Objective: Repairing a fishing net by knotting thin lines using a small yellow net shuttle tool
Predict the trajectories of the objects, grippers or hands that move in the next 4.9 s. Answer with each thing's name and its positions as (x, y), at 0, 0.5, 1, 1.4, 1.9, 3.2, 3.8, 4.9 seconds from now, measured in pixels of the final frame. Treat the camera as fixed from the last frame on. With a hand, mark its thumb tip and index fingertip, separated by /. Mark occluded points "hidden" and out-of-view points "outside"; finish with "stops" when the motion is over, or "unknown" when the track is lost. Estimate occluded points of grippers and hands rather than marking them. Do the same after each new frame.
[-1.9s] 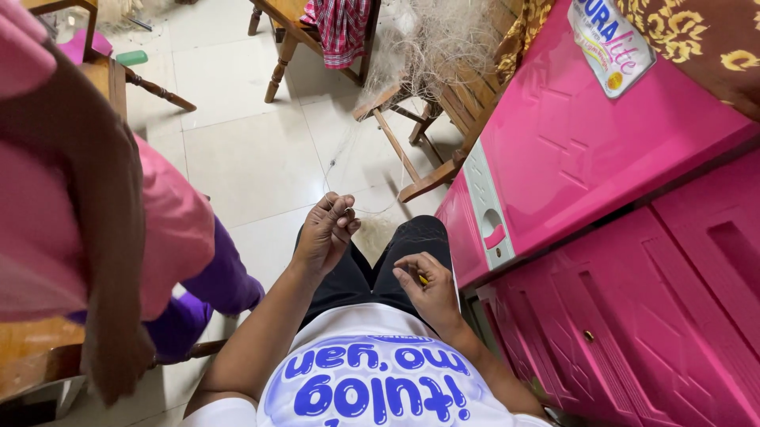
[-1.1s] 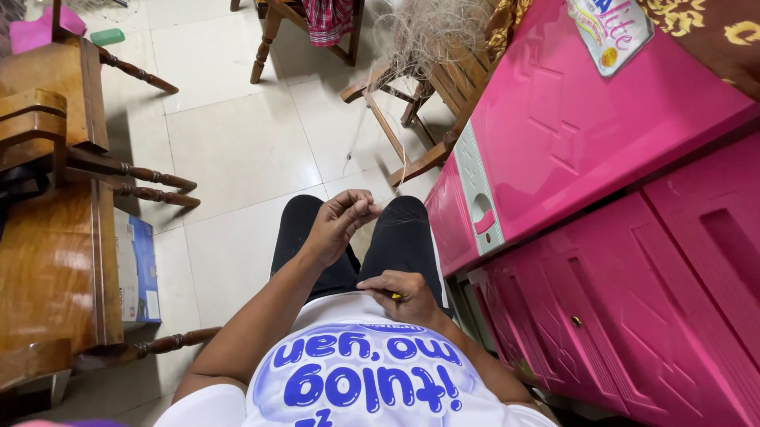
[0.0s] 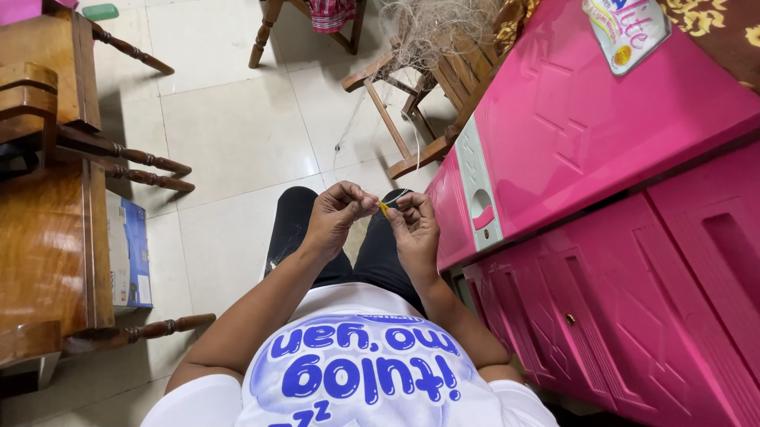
small yellow net shuttle: (385, 209) (390, 220) (505, 200) (362, 180) (340, 219) (379, 236) (356, 229) (415, 240)
thin translucent fishing net: (382, 202) (379, 202) (359, 194) (359, 204) (352, 210) (362, 221) (354, 215) (344, 204)
left hand: (369, 198)/(363, 196) (367, 200)/(357, 199) (342, 199)/(329, 200) (345, 210)/(330, 212) (356, 218)/(343, 218) (357, 218)/(345, 214) (361, 217)/(352, 215) (322, 196)/(310, 199)
right hand: (392, 207)/(400, 202) (399, 202)/(401, 193) (519, 194)/(538, 191) (366, 186)/(364, 176) (344, 220)/(350, 205) (382, 238)/(361, 229) (359, 228)/(361, 216) (393, 233)/(389, 231)

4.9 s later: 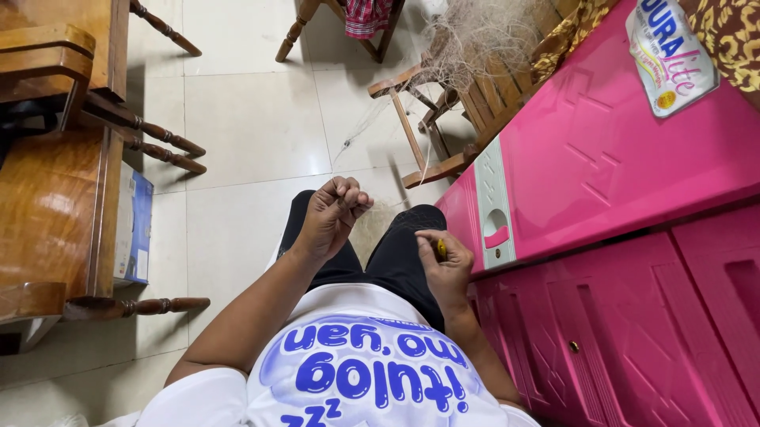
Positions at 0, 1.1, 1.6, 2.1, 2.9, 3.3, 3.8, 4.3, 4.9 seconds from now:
small yellow net shuttle: (441, 247) (408, 204) (392, 216) (456, 285) (452, 262) (442, 255) (437, 212) (450, 262) (397, 295)
thin translucent fishing net: (375, 203) (386, 206) (391, 206) (386, 203) (380, 206) (386, 202) (388, 200) (380, 200) (392, 225)
left hand: (355, 192)/(343, 193) (376, 200)/(374, 202) (382, 206)/(381, 208) (376, 201)/(375, 199) (371, 200)/(369, 196) (384, 208)/(386, 190) (376, 203)/(379, 183) (370, 199)/(374, 183) (395, 237)/(394, 210)
right hand: (420, 237)/(416, 235) (410, 194)/(408, 188) (390, 220)/(413, 205) (470, 297)/(471, 292) (440, 252)/(431, 242) (421, 246)/(412, 237) (411, 206)/(407, 206) (434, 253)/(421, 240) (380, 316)/(367, 267)

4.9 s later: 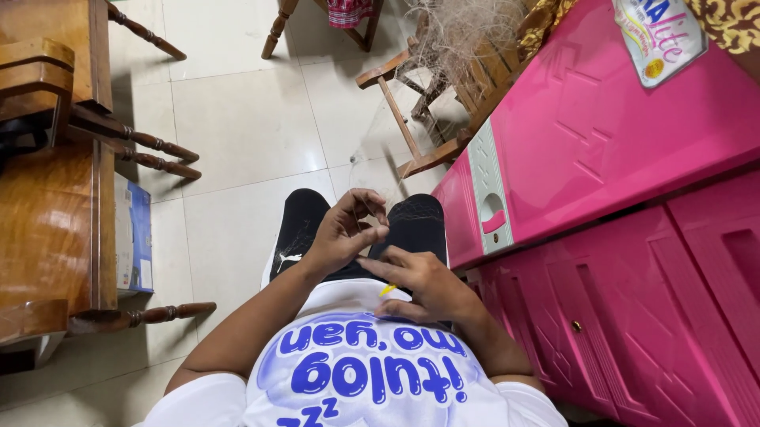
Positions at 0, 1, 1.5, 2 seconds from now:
small yellow net shuttle: (389, 288) (378, 224) (477, 281) (496, 223)
thin translucent fishing net: (382, 217) (373, 202) (370, 199) (363, 195)
left hand: (386, 229)/(383, 202) (380, 218)/(384, 207) (353, 196)/(351, 197) (343, 185)/(345, 190)
right hand: (373, 310)/(357, 261) (382, 224)/(386, 212) (484, 302)/(499, 297) (505, 209)/(508, 213)

